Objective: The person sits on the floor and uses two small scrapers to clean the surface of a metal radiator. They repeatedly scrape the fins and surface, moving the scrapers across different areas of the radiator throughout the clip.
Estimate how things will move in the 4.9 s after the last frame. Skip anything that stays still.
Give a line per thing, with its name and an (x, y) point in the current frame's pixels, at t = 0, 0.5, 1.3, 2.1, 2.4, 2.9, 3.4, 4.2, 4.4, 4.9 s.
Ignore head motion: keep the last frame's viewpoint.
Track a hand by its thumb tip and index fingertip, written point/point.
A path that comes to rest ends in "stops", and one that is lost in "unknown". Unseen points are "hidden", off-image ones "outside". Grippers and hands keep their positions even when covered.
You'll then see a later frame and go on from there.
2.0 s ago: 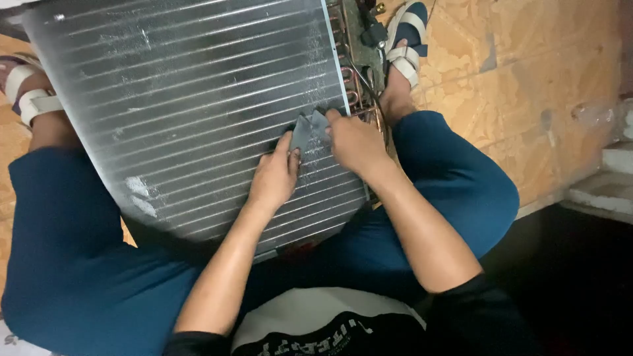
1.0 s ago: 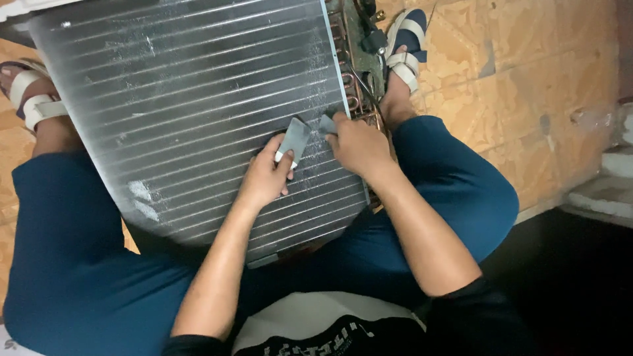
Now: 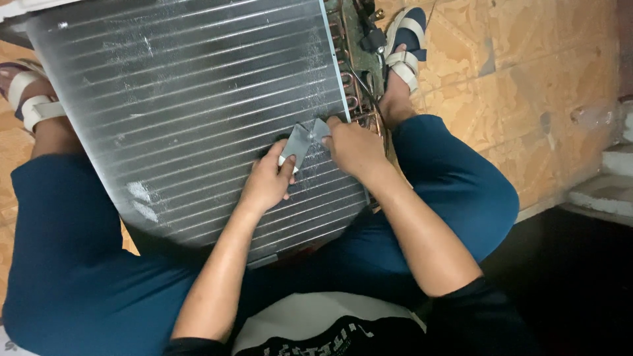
long gray metal scraper: (296, 146) (298, 147) (295, 145) (291, 138) (288, 140) (295, 139) (287, 136) (294, 146) stops
gray metal scraper: (322, 132) (322, 132) (321, 127) (327, 117) (327, 123) (330, 120) (326, 121) (321, 126) stops
left hand: (291, 159)/(291, 146) (293, 159)/(292, 144) (291, 157)/(287, 142) (287, 152)/(284, 135) (284, 152)/(283, 136) (290, 155)/(287, 138) (284, 152)/(284, 141) (290, 161)/(292, 154) stops
right hand: (329, 139)/(334, 131) (329, 144)/(328, 130) (329, 137)/(330, 126) (335, 128)/(337, 120) (334, 134)/(336, 126) (334, 131)/(343, 120) (333, 133)/(336, 120) (329, 136)/(330, 128) stops

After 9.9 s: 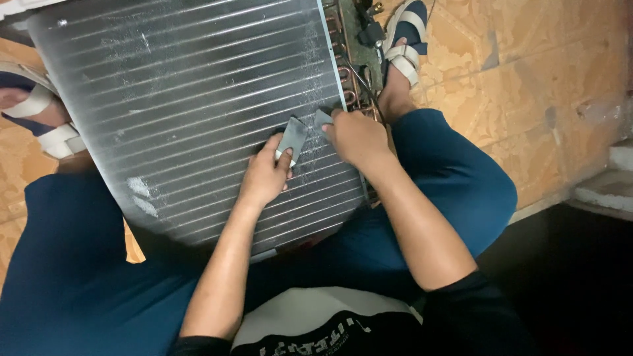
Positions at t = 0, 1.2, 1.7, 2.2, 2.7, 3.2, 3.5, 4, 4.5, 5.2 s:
right hand: (330, 126)/(337, 124) (327, 124)/(335, 125) (326, 126)/(334, 127) (325, 127)/(331, 128) (317, 125)/(325, 125) (328, 124)/(336, 128) (327, 126)/(335, 128) (328, 128)/(333, 127) stops

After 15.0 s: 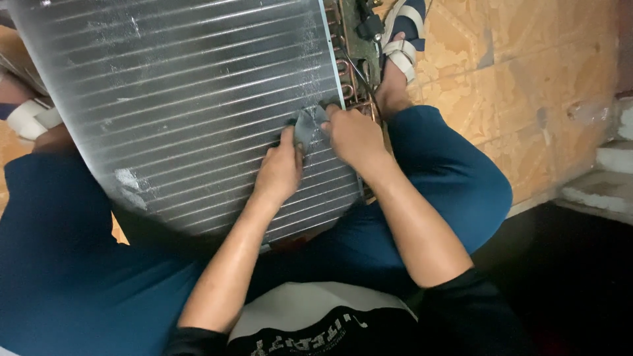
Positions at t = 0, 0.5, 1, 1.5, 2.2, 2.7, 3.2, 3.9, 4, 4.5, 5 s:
long gray metal scraper: (304, 132) (305, 131) (292, 121) (271, 116) (294, 127) (297, 128) (300, 127) (301, 129) (301, 129) (302, 128) (283, 118)
gray metal scraper: (320, 117) (322, 117) (329, 103) (322, 106) (328, 110) (327, 110) (327, 111) (326, 112) (327, 112) (326, 110) (332, 107)
left hand: (298, 149)/(296, 132) (300, 146)/(303, 131) (290, 138)/(287, 123) (271, 132)/(268, 119) (289, 138)/(289, 127) (292, 140)/(291, 127) (292, 138)/(289, 127) (296, 140)/(293, 125) (296, 141)/(292, 128) (294, 141)/(291, 130) (278, 129)/(276, 117)
right hand: (329, 123)/(333, 122) (329, 125)/(332, 125) (333, 113)/(342, 110) (329, 119)/(331, 105) (333, 121)/(343, 115) (334, 121)/(341, 116) (333, 120)/(340, 117) (334, 119)/(343, 117) (334, 120)/(344, 118) (334, 121)/(343, 117) (339, 118)/(348, 116)

